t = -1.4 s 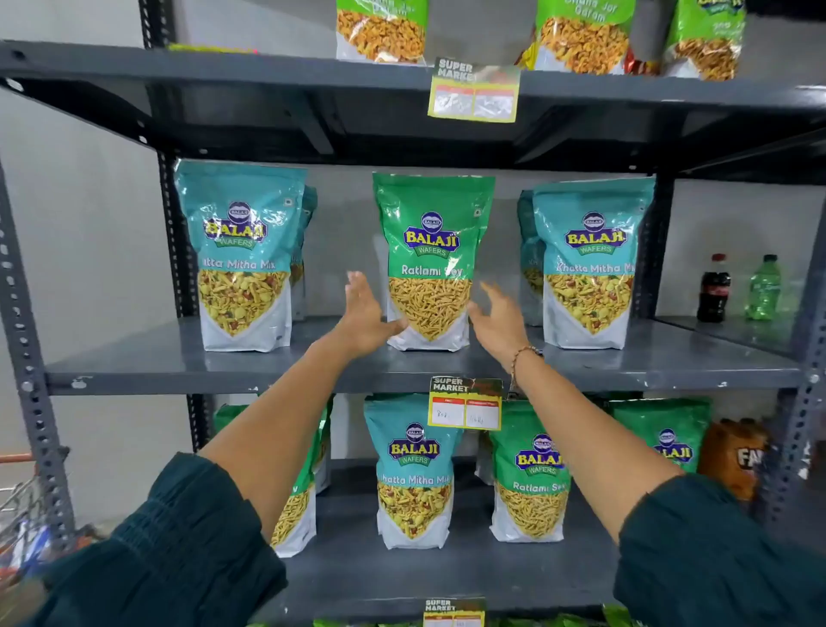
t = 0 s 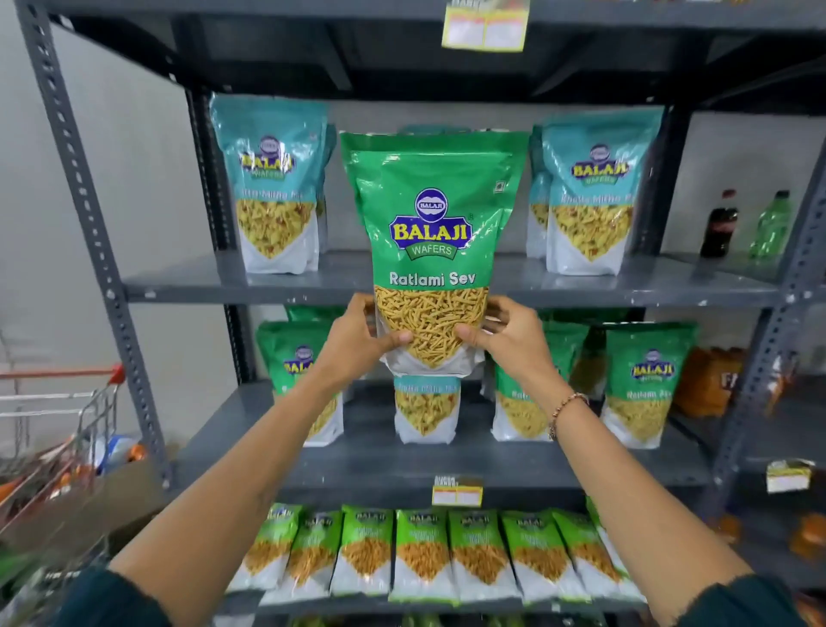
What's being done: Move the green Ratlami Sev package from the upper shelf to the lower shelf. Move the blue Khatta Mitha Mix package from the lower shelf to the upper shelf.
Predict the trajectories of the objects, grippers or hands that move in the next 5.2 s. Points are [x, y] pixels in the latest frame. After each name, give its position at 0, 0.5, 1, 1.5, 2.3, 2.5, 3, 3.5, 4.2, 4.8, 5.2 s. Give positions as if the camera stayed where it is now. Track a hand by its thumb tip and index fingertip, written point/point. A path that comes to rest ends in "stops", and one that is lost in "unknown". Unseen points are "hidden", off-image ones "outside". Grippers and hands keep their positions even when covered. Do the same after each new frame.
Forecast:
green Ratlami Sev package: [431, 252] [373, 387] [353, 394] [347, 391] stops
blue Khatta Mitha Mix package: [427, 398] [427, 398] [427, 398] [427, 398] [427, 368] [426, 369] [448, 385] [485, 398] [459, 195] [442, 184] [438, 194]
left hand: [414, 335]/[386, 307] [372, 448]/[338, 402] [346, 447]/[322, 412] [335, 444]/[308, 425] [421, 412]/[386, 402] [414, 420]/[389, 405] [431, 434]/[418, 414] [455, 460]/[438, 433] [421, 281]/[401, 264] [419, 240]/[401, 230] [418, 246]/[401, 238]
right hand: [451, 330]/[468, 303] [396, 445]/[405, 412] [373, 444]/[380, 420] [368, 441]/[377, 416] [435, 421]/[452, 403] [434, 419]/[448, 402] [454, 433]/[471, 418] [484, 464]/[502, 440] [464, 285]/[480, 259] [449, 240]/[461, 224] [448, 246]/[456, 230]

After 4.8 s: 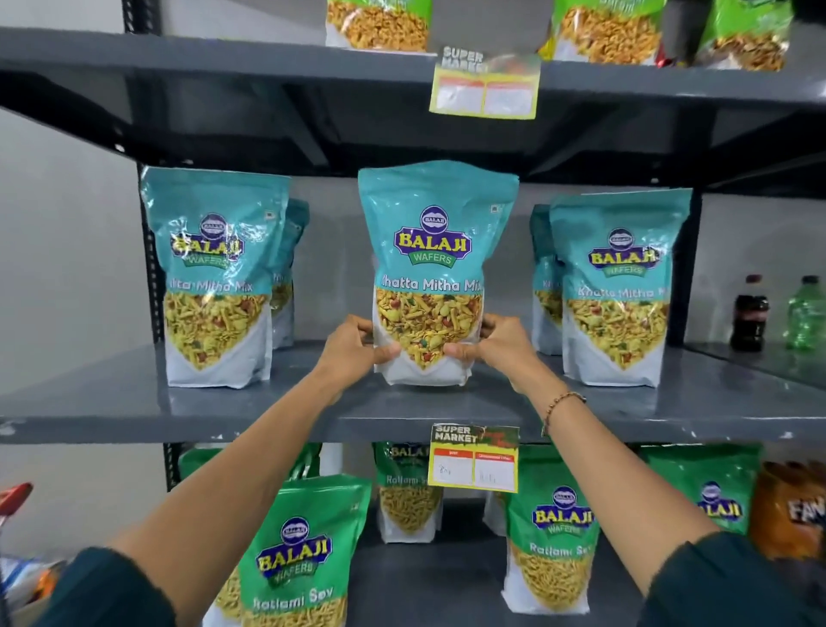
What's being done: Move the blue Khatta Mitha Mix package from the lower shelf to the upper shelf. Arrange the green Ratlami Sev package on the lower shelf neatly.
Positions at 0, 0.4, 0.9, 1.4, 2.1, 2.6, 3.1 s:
green Ratlami Sev package: [294, 569] [294, 569] [294, 569] [294, 569] [294, 569] [297, 559] [389, 531]
blue Khatta Mitha Mix package: [431, 273] [426, 283] [431, 285] [431, 295] stops
left hand: [401, 348]/[379, 333] [400, 352]/[380, 340] [407, 353]/[386, 340] [381, 346]/[375, 349] outside outside/[241, 612] [375, 623]/[344, 591]
right hand: [441, 351]/[456, 328] [440, 354]/[449, 331] [445, 352]/[455, 330] [468, 340]/[467, 333] outside outside/[339, 608] [414, 612]/[426, 581]

